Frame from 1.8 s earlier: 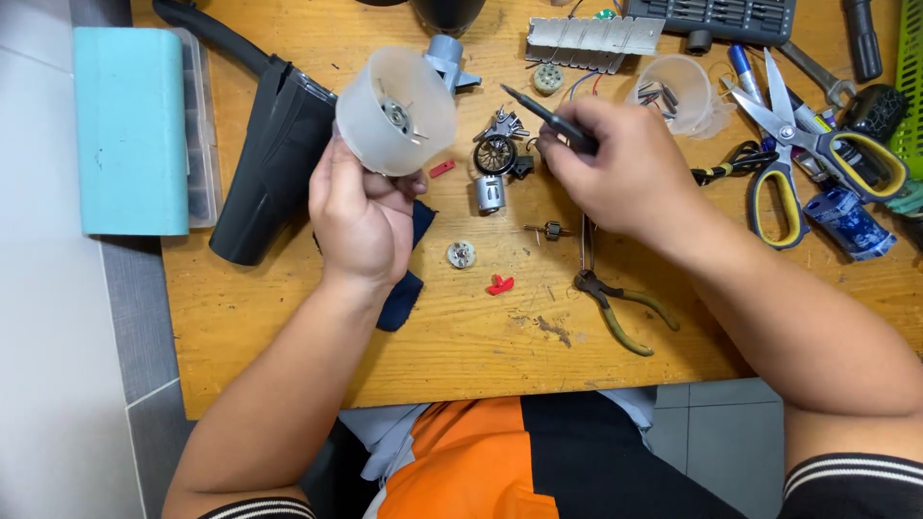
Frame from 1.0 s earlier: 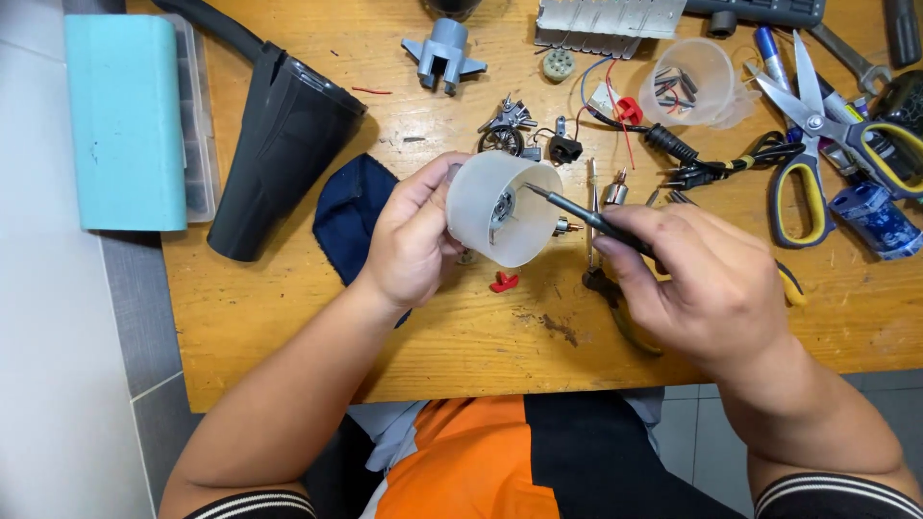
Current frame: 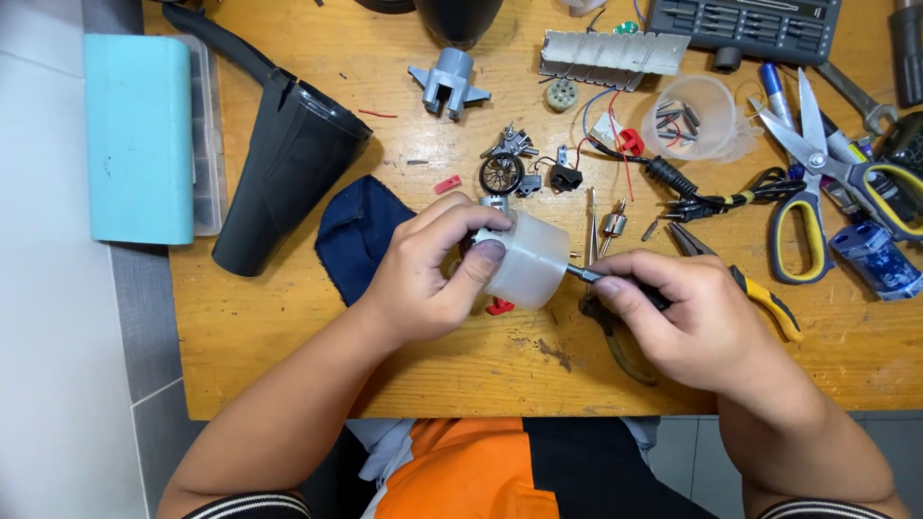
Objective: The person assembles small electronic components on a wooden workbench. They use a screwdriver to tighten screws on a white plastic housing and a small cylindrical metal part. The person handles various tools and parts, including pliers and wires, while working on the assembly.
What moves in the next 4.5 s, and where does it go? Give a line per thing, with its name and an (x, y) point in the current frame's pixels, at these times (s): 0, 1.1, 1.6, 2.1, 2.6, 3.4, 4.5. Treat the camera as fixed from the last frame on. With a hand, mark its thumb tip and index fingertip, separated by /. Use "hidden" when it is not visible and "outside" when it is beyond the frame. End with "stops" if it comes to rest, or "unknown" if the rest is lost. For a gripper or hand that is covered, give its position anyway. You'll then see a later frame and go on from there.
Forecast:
translucent white plastic fan housing: (525, 259) (531, 280) (524, 264) (527, 266) (536, 284) (527, 261) (521, 256)
cylindrical metal motor casing: (483, 239) (475, 262) (477, 264) (478, 265) (480, 266) hidden hidden
dark grey precision screwdriver: (613, 284) (591, 283) (580, 267) (584, 270) (590, 285) (587, 264) (582, 271)
left hand: (494, 245)/(506, 225) (506, 262)/(513, 242) (491, 239)/(502, 244) (496, 240)/(499, 252) (510, 256)/(512, 253) (498, 237)/(502, 247) (494, 231)/(496, 241)
right hand: (603, 288)/(593, 269) (587, 283)/(580, 306) (585, 281)/(576, 254) (587, 281)/(581, 269) (597, 282)/(587, 307) (592, 267)/(584, 263) (588, 276)/(564, 280)

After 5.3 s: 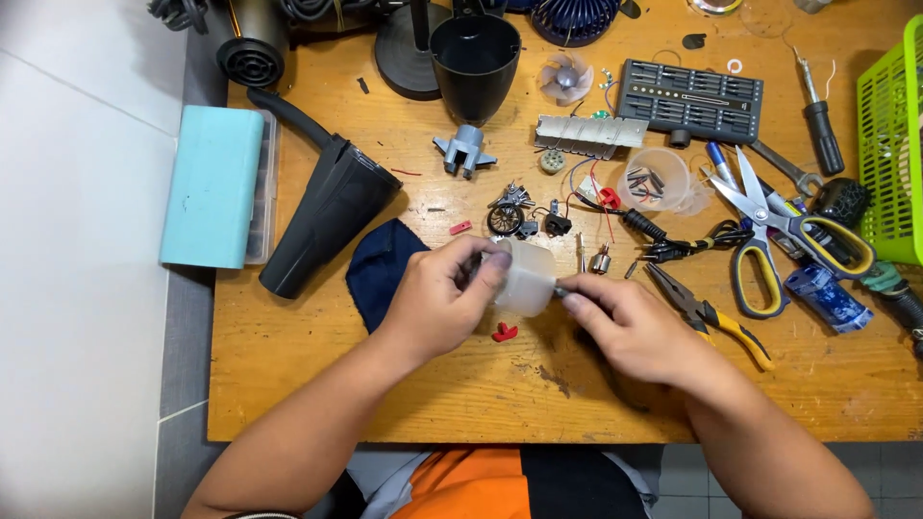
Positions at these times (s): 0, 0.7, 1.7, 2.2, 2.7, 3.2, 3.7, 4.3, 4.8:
left hand: (496, 261)/(500, 259) (501, 263)/(509, 262) (498, 259)/(496, 281) (503, 258)/(497, 277) (503, 257)/(498, 275) stops
right hand: (568, 300)/(558, 299) (586, 302)/(568, 310) (578, 299)/(564, 291) (574, 294)/(574, 285) (576, 293)/(578, 280) (577, 293)/(580, 277) (580, 297)/(586, 276) (578, 294)/(575, 271) (580, 289)/(578, 274)

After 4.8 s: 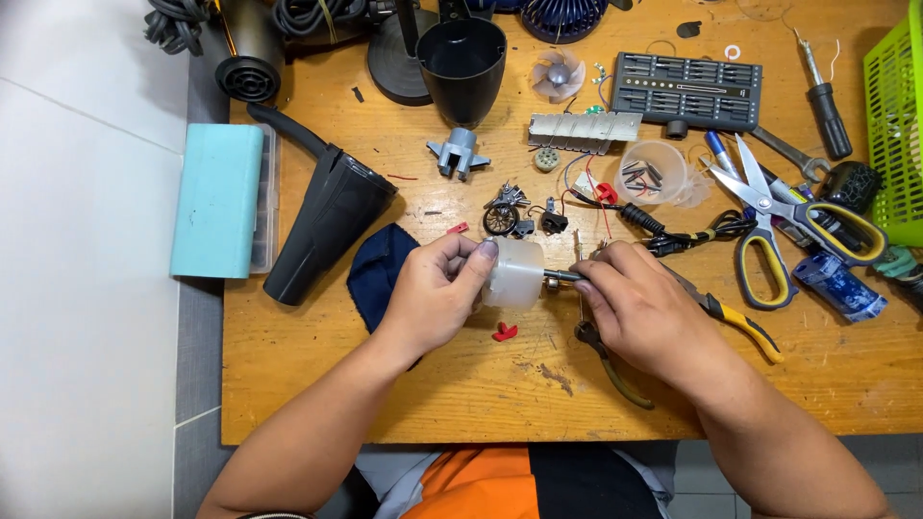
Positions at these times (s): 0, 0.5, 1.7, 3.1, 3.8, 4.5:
translucent white plastic fan housing: (513, 272) (512, 274) (445, 241) (468, 263) (582, 237) (602, 281)
cylindrical metal motor casing: hidden hidden (437, 238) (472, 260) (502, 255) (482, 252)
dark grey precision screwdriver: (570, 277) (573, 280) (600, 251) hidden (640, 261) (656, 292)
left hand: (490, 249)/(494, 270) (490, 249)/(493, 272) (432, 211)/(455, 241) (447, 216)/(479, 231) (485, 251)/(508, 228) (490, 267)/(475, 227)
right hand: (581, 287)/(580, 272) (579, 291)/(580, 274) (601, 266)/(592, 239) (501, 320)/(514, 181) (573, 276)/(623, 189) (609, 325)/(621, 234)

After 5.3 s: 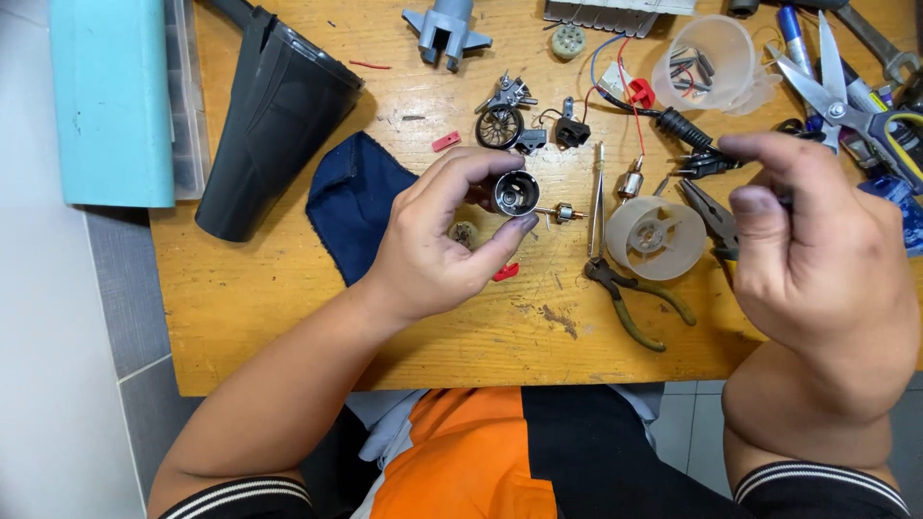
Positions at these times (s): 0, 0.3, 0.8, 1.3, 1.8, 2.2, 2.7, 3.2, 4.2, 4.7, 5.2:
cylindrical metal motor casing: (513, 193) (524, 205) (530, 217) (535, 218) (535, 220) (535, 221) (536, 220) (502, 191) (422, 129) (424, 145) (425, 187)
dark grey precision screwdriver: (779, 190) (727, 158) (689, 179) (682, 179) (658, 197) (653, 203) (650, 206) (698, 179) (713, 175) (719, 173) (719, 170)
left hand: (526, 219)/(518, 162) (522, 230)/(534, 175) (530, 238)/(539, 186) (544, 251)/(527, 164) (526, 240)/(539, 184) (529, 240)/(540, 185) (531, 243)/(538, 184) (508, 211)/(512, 157) (423, 146)/(422, 80) (426, 159)/(421, 103) (432, 206)/(414, 156)
right hand: (752, 181)/(747, 137) (736, 172)/(717, 137) (696, 196)/(675, 151) (698, 211)/(677, 147) (680, 224)/(650, 169) (675, 228)/(648, 177) (675, 229)/(642, 178) (717, 192)/(706, 161) unknown

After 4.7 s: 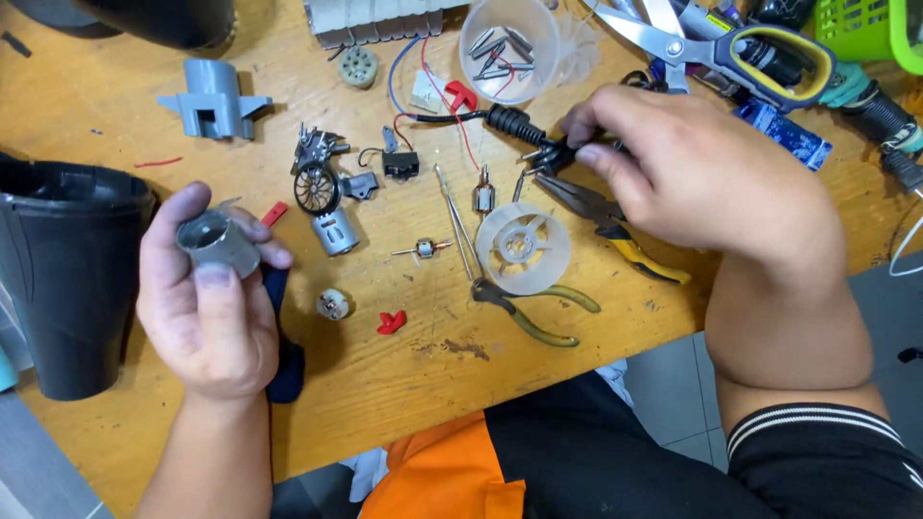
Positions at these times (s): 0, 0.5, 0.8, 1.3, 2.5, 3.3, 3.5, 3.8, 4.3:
cylindrical metal motor casing: (218, 245) (246, 281) (267, 294) (286, 282) (289, 262) (346, 352) (347, 343) (342, 332) hidden
dark grey precision screwdriver: (565, 151) (565, 148) (565, 146) (564, 143) (599, 128) (404, 272) (407, 269) (400, 260) (397, 270)
left hand: (215, 267)/(202, 195) (252, 306)/(230, 246) (282, 319)/(244, 261) (308, 304)/(258, 249) (303, 284)/(296, 230) (400, 342)/(411, 332) (400, 329)/(405, 323) (383, 312)/(371, 324) (373, 301)/(361, 314)
right hand: (594, 158)/(580, 140) (580, 195)/(561, 166) (546, 153)/(540, 155) (548, 165)/(529, 164) (551, 121)/(542, 107) (482, 212)/(444, 210) (472, 206)/(445, 196) (467, 193)/(447, 190) (462, 269)/(427, 146)

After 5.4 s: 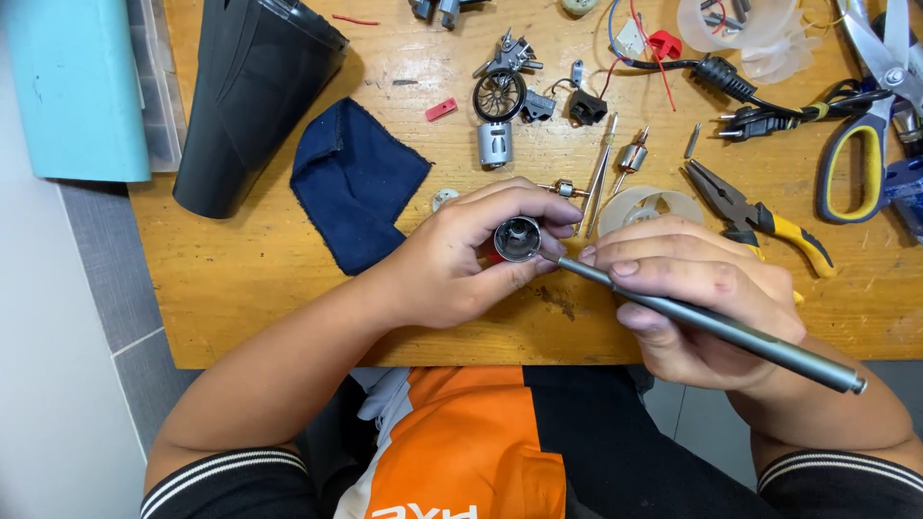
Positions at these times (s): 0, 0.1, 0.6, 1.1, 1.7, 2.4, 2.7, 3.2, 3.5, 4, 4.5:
cylindrical metal motor casing: (518, 238) (519, 240) (521, 242) (526, 242) (538, 242) (541, 243) (544, 243) (542, 243) (543, 244) (543, 234) (544, 243)
dark grey precision screwdriver: (710, 323) (710, 322) (709, 327) (723, 313) (730, 357) (701, 342) (672, 332) (657, 332) (655, 334) (634, 333) (662, 305)
left hand: (551, 264)/(573, 215) (549, 263)/(574, 214) (554, 262)/(574, 207) (559, 269)/(569, 205) (552, 276)/(560, 216) (556, 286)/(567, 221) (556, 288)/(565, 221) (557, 283)/(563, 219) (556, 284)/(562, 221) (551, 261)/(558, 205) (554, 269)/(566, 215)
right hand: (624, 310)/(615, 274) (621, 309)/(616, 274) (627, 309)/(626, 272) (640, 285)/(644, 258) (647, 322)/(648, 298) (627, 305)/(632, 280) (600, 314)/(622, 286) (587, 309)/(606, 282) (588, 311)/(603, 282) (570, 293)/(587, 278) (588, 280)/(599, 261)

